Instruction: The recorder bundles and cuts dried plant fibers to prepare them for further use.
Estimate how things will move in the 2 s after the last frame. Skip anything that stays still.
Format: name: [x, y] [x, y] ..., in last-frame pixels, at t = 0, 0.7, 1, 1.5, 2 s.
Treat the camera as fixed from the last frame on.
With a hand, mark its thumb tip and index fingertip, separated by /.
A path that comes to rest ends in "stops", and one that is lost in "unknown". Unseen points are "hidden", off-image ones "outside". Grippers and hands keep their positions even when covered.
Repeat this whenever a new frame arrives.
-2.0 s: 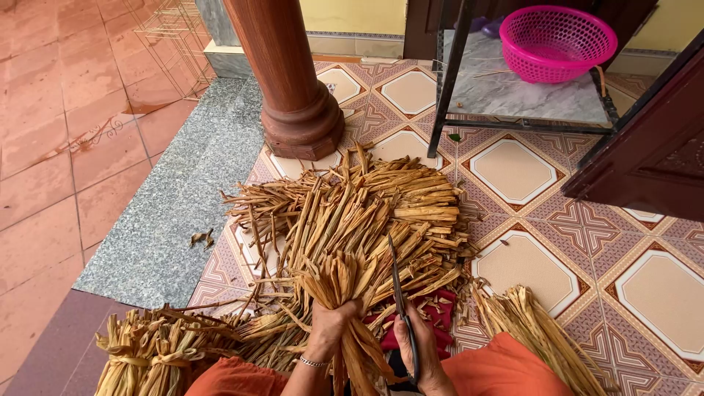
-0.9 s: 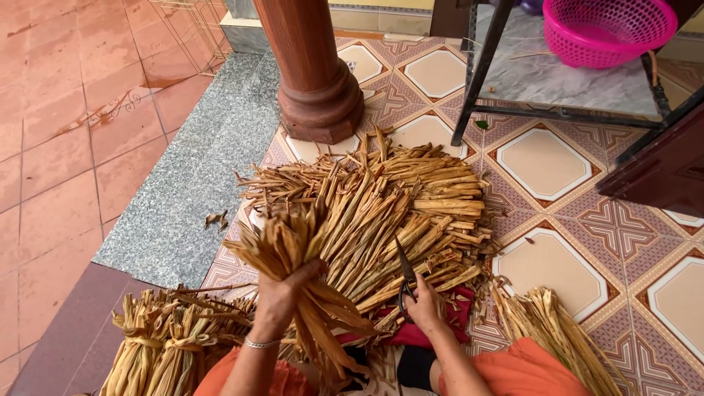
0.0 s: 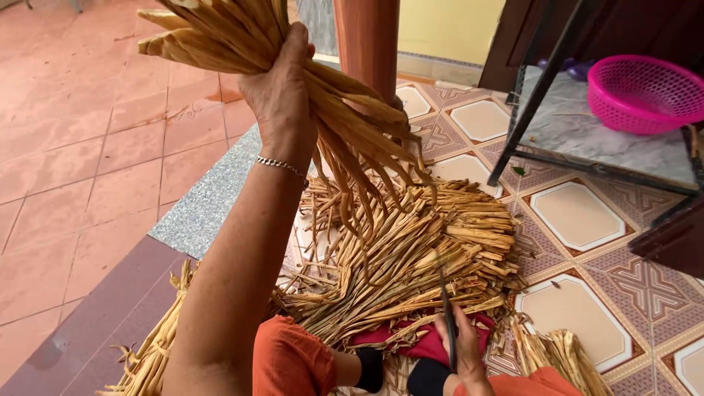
large black scissors: [448, 308] [417, 289] [439, 339] [452, 336] [456, 342]
thick bundle of dried fibers: [303, 82] [361, 101] [331, 81] [331, 163] [333, 158]
left hand: [300, 27]/[288, 27] [378, 41]/[354, 30] [332, 18]/[321, 19] [323, 116]/[317, 119] [318, 115]/[312, 119]
right hand: [449, 322]/[442, 304] [410, 291]/[407, 280] [431, 331]/[434, 353] [471, 370]/[452, 331] [462, 375]/[445, 344]

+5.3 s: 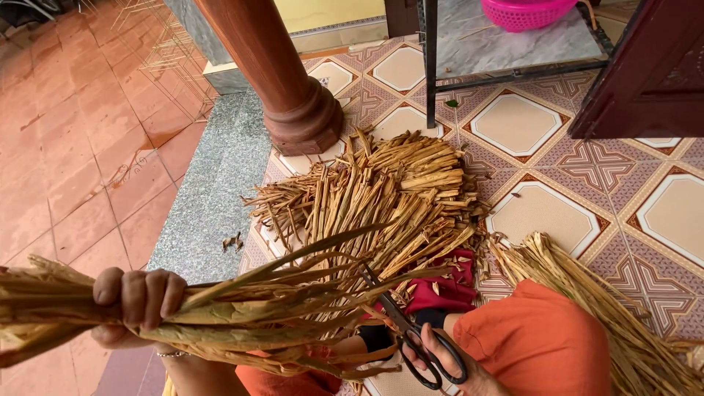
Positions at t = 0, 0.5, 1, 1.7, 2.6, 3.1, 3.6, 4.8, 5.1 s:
large black scissors: [400, 321] [403, 311] [417, 297] [436, 280] [390, 279] hidden hidden [397, 290] [397, 290]
thick bundle of dried fibers: [192, 308] [203, 305] [197, 298] [200, 292] [261, 238] [359, 244] [405, 227] [616, 309] [609, 304]
left hand: [110, 326]/[108, 304] [120, 310]/[124, 290] [111, 296]/[114, 286] [128, 284]/[133, 281] [308, 235]/[300, 224] [387, 243]/[382, 221] [377, 245]/[353, 221] [394, 276]/[388, 248] [382, 273]/[376, 251]
right hand: [450, 371]/[461, 366] [409, 333]/[406, 340] unknown

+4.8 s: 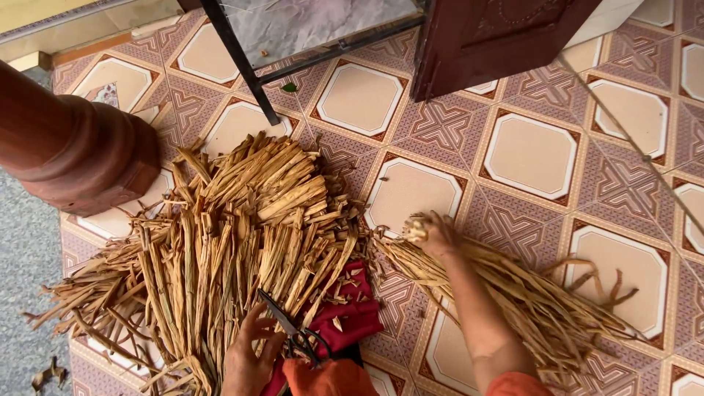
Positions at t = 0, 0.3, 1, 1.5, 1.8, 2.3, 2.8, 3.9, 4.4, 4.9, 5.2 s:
large black scissors: [295, 332] [295, 332] [287, 332] [289, 327] [303, 317] [297, 295] [328, 271] [349, 305] [320, 298] [288, 308] [296, 308]
thick bundle of dried fibers: [495, 291] [490, 282] [433, 257] stops
small bunch of dried fibers: hidden hidden hidden hidden hidden [282, 309] [213, 342] [209, 370] [182, 312] [234, 317] [242, 317]
left hand: [279, 335]/[261, 302] [266, 329]/[250, 304] [266, 350]/[261, 342] [295, 356]/[266, 326] [297, 345]/[283, 336] [293, 337]/[282, 321] [222, 327]/[209, 329] [214, 366]/[215, 372] [191, 311]/[188, 320] [236, 325]/[244, 317] [242, 329]/[250, 321]
right hand: [413, 242]/[419, 218] [399, 251]/[418, 211] [313, 342]/[316, 334] [311, 336]/[308, 324] [323, 315]/[325, 308] [286, 329]/[304, 297] [317, 292]/[326, 269] [345, 319]/[349, 295] [318, 309]/[312, 304] [275, 317]/[277, 294] [286, 320]/[288, 297]

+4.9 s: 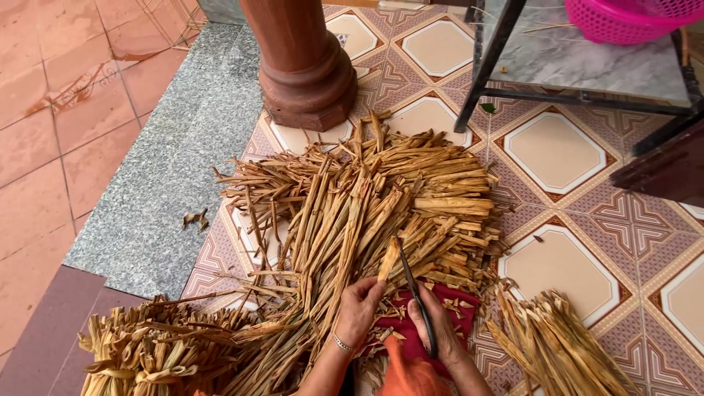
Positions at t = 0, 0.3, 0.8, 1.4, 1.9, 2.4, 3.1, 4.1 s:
large black scissors: [417, 297] [424, 302] [432, 295] [428, 300] [431, 284] [422, 291] [420, 300] [441, 300]
small bunch of dried fibers: [380, 275] [388, 279] [373, 274] [339, 236] [376, 277] [388, 274] [387, 271] [337, 242]
left hand: [382, 282]/[383, 280] [386, 288]/[389, 286] [379, 281]/[379, 278] [348, 233]/[342, 236] [385, 288]/[382, 289] [398, 280]/[397, 281] [399, 275]/[402, 282] [354, 247]/[347, 250]
right hand: [411, 298]/[413, 279] [419, 307]/[421, 288] [430, 299]/[425, 294] [427, 305]/[420, 299] [432, 288]/[423, 274] [421, 296]/[418, 292] [418, 305]/[416, 296] [439, 302]/[428, 302]

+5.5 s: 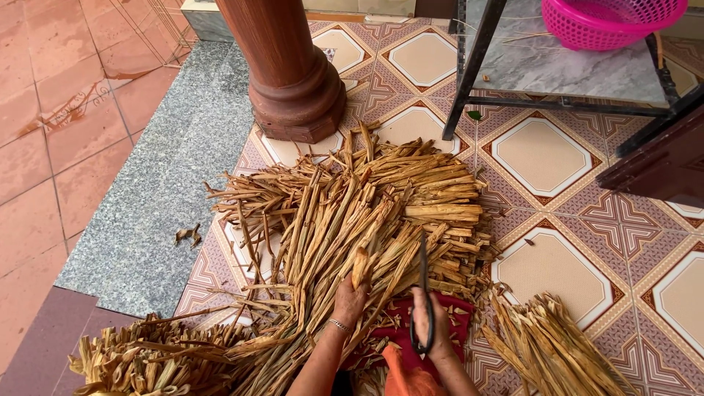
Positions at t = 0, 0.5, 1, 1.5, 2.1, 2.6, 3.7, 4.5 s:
large black scissors: [425, 295] [427, 308] [429, 298] [414, 302] [421, 305] [428, 300] [422, 299] [443, 309]
small bunch of dried fibers: [359, 275] [384, 288] [380, 295] [376, 284] [375, 276] [355, 242] [374, 276] [380, 252]
left hand: [369, 281]/[365, 277] [391, 300]/[384, 296] [390, 313]/[392, 306] [395, 290]/[396, 290] [392, 291]/[389, 286] [357, 258]/[352, 246] [388, 288]/[384, 281] [379, 271]/[377, 260]
right hand: [419, 293]/[414, 305] [429, 304]/[420, 312] [429, 300]/[422, 312] [418, 307]/[410, 310] [418, 305]/[415, 308] [426, 302]/[419, 303] [421, 302]/[419, 300] [442, 309]/[432, 313]

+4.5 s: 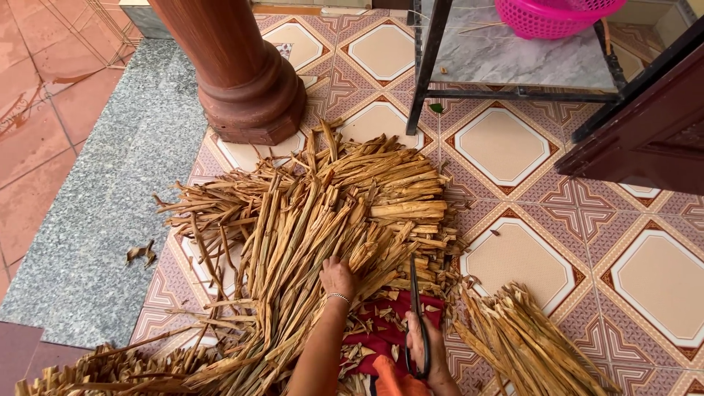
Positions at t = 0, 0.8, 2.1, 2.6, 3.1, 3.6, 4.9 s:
large black scissors: [416, 314] [410, 308] [405, 309] [399, 302] [393, 311] [404, 308] [431, 301]
small bunch of dried fibers: [350, 259] [353, 290] [335, 291] [337, 293] [337, 295] [344, 297] [337, 262]
left hand: [350, 278]/[347, 267] [366, 307]/[364, 299] [359, 301]/[354, 293] [360, 302]/[359, 302] [356, 304]/[357, 300] [360, 312]/[361, 305] [334, 277]/[331, 273]
right hand: [415, 315]/[405, 318] [408, 314]/[404, 318] [406, 317]/[395, 306] [400, 311]/[392, 308] [396, 320]/[389, 316] [402, 316]/[394, 312] [420, 304]/[416, 298]

